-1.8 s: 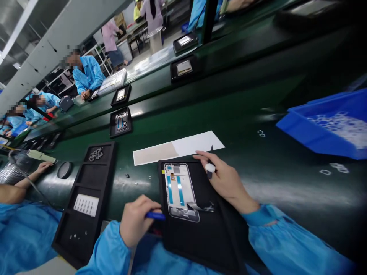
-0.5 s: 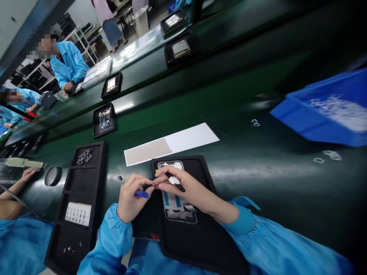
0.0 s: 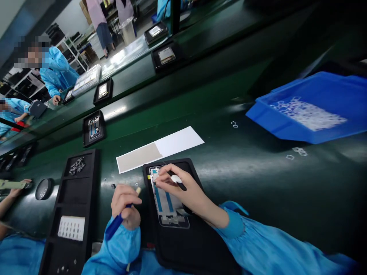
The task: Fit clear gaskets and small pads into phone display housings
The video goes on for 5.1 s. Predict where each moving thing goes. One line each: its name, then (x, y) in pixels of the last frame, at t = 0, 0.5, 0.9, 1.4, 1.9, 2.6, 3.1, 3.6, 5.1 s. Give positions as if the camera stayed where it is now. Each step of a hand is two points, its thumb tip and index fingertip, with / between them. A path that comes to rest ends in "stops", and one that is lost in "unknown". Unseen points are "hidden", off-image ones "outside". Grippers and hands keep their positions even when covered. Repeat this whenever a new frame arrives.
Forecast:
blue pen tool with cream tip: (122, 215) (135, 217) (133, 213) (128, 190) (121, 194) (128, 190) (137, 196) (146, 181) (155, 173)
black tweezers: (177, 181) (176, 185) (176, 186) (211, 175) (358, 112) (203, 161) (174, 168) (188, 178) (182, 183)
left hand: (129, 214)/(143, 201) (144, 213)/(148, 206) (147, 198)/(146, 199) (137, 188)/(129, 184) (133, 189)/(125, 185) (141, 188)/(131, 184) (148, 190)/(144, 188) (155, 181)/(154, 177) (163, 176)/(162, 173)
right hand: (156, 181)/(160, 178) (158, 182)/(159, 177) (161, 182)/(160, 177) (195, 168)/(198, 165) (309, 114)/(330, 98) (197, 155)/(191, 154) (177, 175)/(164, 168) (183, 180)/(175, 179) (184, 188)/(174, 183)

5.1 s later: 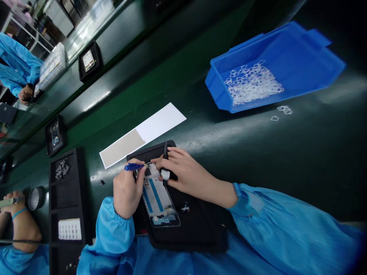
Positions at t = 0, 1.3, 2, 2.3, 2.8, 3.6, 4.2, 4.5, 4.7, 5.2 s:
blue pen tool with cream tip: (135, 167) (151, 182) (145, 155) (147, 153) (148, 154) (133, 156) (142, 160) (142, 161) (144, 160) (151, 160)
black tweezers: (166, 168) (165, 168) (158, 127) (155, 129) (157, 131) (169, 156) (165, 162) (165, 163) (165, 162) (169, 163)
left hand: (143, 167)/(142, 164) (138, 178)/(146, 169) (140, 158)/(141, 146) (141, 157)/(142, 146) (143, 156)/(143, 147) (137, 156)/(141, 158) (145, 163)/(145, 169) (145, 163)/(145, 169) (146, 165)/(146, 169) (147, 166)/(147, 165)
right hand: (169, 173)/(158, 171) (167, 173)/(157, 174) (146, 131)/(150, 132) (143, 133)/(151, 134) (144, 134)/(153, 136) (150, 154)/(162, 159) (152, 161)/(160, 168) stops

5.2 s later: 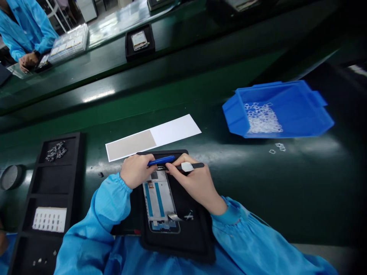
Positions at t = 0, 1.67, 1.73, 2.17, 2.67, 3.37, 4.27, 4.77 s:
black tray with phone display housing: (170, 205) (181, 208) (163, 194) (113, 101) (108, 96) (108, 96) (66, 106) (63, 111)
blue pen tool with cream tip: (158, 162) hidden (132, 209) (88, 103) (130, 185) (234, 157) (69, 117) (239, 165)
black tweezers: (183, 167) (242, 176) (256, 178) (365, 188) (332, 173) (299, 158) (274, 149) (289, 152)
right hand: (167, 163)/(173, 171) (240, 159)/(221, 147) (256, 159)/(232, 145) outside/(346, 156) unknown

